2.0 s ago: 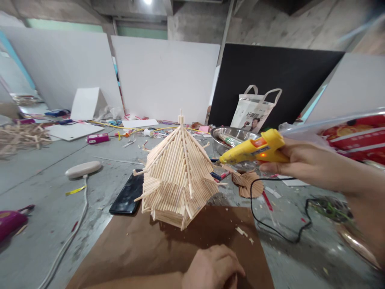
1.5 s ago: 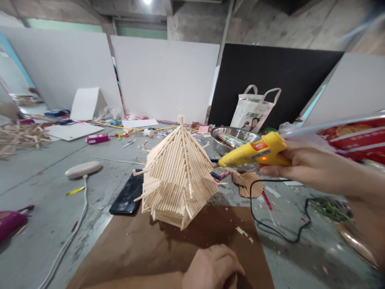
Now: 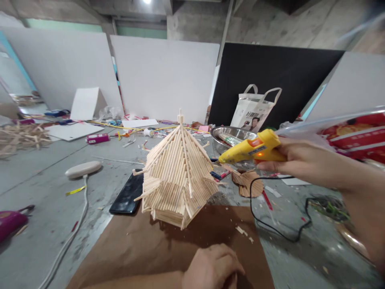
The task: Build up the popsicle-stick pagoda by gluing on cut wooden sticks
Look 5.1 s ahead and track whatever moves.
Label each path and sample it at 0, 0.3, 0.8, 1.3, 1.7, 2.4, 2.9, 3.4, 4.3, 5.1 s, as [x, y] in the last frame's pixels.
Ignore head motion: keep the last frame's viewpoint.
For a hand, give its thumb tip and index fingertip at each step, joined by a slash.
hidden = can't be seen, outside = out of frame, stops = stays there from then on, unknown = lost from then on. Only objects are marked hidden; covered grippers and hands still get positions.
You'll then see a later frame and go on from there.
yellow hot glue gun: [257, 148] [257, 147] [259, 151] [283, 160] [269, 165] [251, 175] [251, 177] [260, 184] stops
left hand: [232, 272]/[245, 275] [232, 272]/[244, 276] [232, 272]/[245, 275] [232, 271]/[245, 275] [231, 273]/[246, 275] [238, 283]/[247, 279] [201, 268]/[214, 266] [181, 235]/[180, 217] [182, 231]/[183, 217] [182, 230]/[183, 218]
right hand: [257, 166]/[246, 153] [256, 165]/[248, 156] [260, 171]/[251, 159] [275, 179]/[271, 170] [266, 176]/[270, 179] [247, 176]/[251, 183] [252, 180]/[253, 179] [211, 198]/[207, 191] [234, 192]/[231, 192] [223, 191]/[221, 194]

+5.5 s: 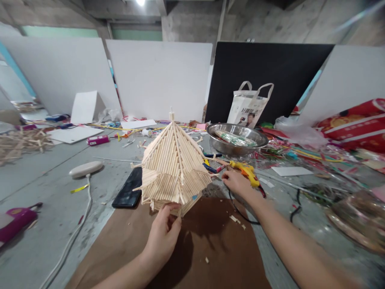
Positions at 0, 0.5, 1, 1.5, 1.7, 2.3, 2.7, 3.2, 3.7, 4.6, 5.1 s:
short cut wooden stick: hidden hidden [230, 163] [224, 160] [222, 159] [215, 156] stops
right hand: [225, 178]/[223, 180] [227, 182]/[228, 184] [232, 161]/[234, 162] [209, 165]/[223, 152] [207, 163]/[225, 149] [205, 161]/[219, 151] [205, 162]/[219, 150] [205, 162]/[219, 149] [205, 159]/[218, 148] [205, 161]/[216, 151] [205, 161]/[215, 150]

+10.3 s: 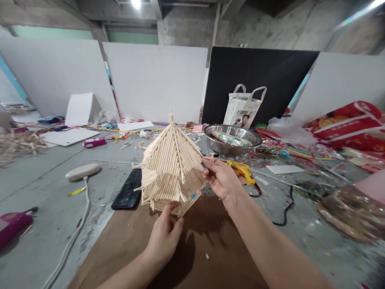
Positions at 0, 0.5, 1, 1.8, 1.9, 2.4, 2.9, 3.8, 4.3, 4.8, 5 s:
right hand: [203, 161]/[207, 158] [202, 163]/[207, 159] [202, 163]/[206, 160] [202, 162]/[207, 161] [202, 162]/[206, 161] [203, 162]/[205, 160] [204, 161]/[208, 156] [204, 162]/[209, 156] [224, 190]/[222, 185] [200, 202]/[197, 200] [185, 205]/[185, 200]

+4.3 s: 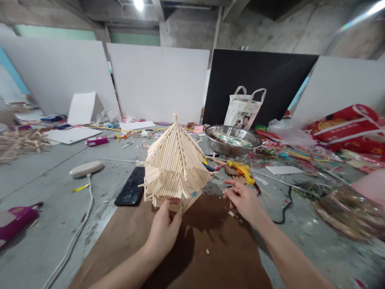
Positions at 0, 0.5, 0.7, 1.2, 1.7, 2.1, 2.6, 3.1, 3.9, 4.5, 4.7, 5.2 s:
left hand: [180, 210]/[179, 204] [177, 211]/[179, 203] [175, 211]/[179, 202] [173, 204]/[175, 204] [171, 206]/[166, 221] [173, 206]/[167, 219] [175, 207]/[175, 213] [176, 207]/[179, 201] [176, 207]/[180, 204] [176, 207]/[179, 204] [176, 208]/[179, 204] [176, 208]/[179, 211]
right hand: [224, 188]/[223, 183] [202, 200]/[199, 197] [187, 202]/[187, 198] [186, 200]/[186, 199] [219, 160]/[219, 164] [216, 157]/[215, 164] [220, 181]/[215, 180] [208, 179]/[200, 173] [246, 201]/[245, 206] [206, 160]/[208, 157] [201, 166]/[200, 169] [173, 190]/[172, 187]

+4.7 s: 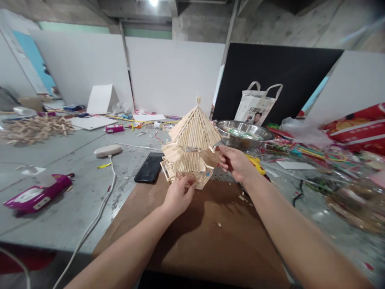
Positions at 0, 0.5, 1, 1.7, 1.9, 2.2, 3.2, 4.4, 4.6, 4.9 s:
left hand: [192, 186]/[194, 183] [192, 186]/[195, 189] [191, 186]/[193, 189] [180, 167]/[193, 163] [186, 166]/[193, 172] [203, 191]/[205, 199] [175, 141]/[172, 135] [161, 128]/[160, 134] [166, 129]/[164, 134] [154, 133]/[149, 143]
right hand: [219, 147]/[217, 151] [197, 160]/[195, 159] [188, 147]/[185, 152] [190, 205]/[196, 219] [199, 194]/[201, 208] [200, 166]/[195, 167] [198, 192]/[195, 203] [206, 185]/[202, 194] [207, 186]/[203, 195] [219, 173]/[215, 182]

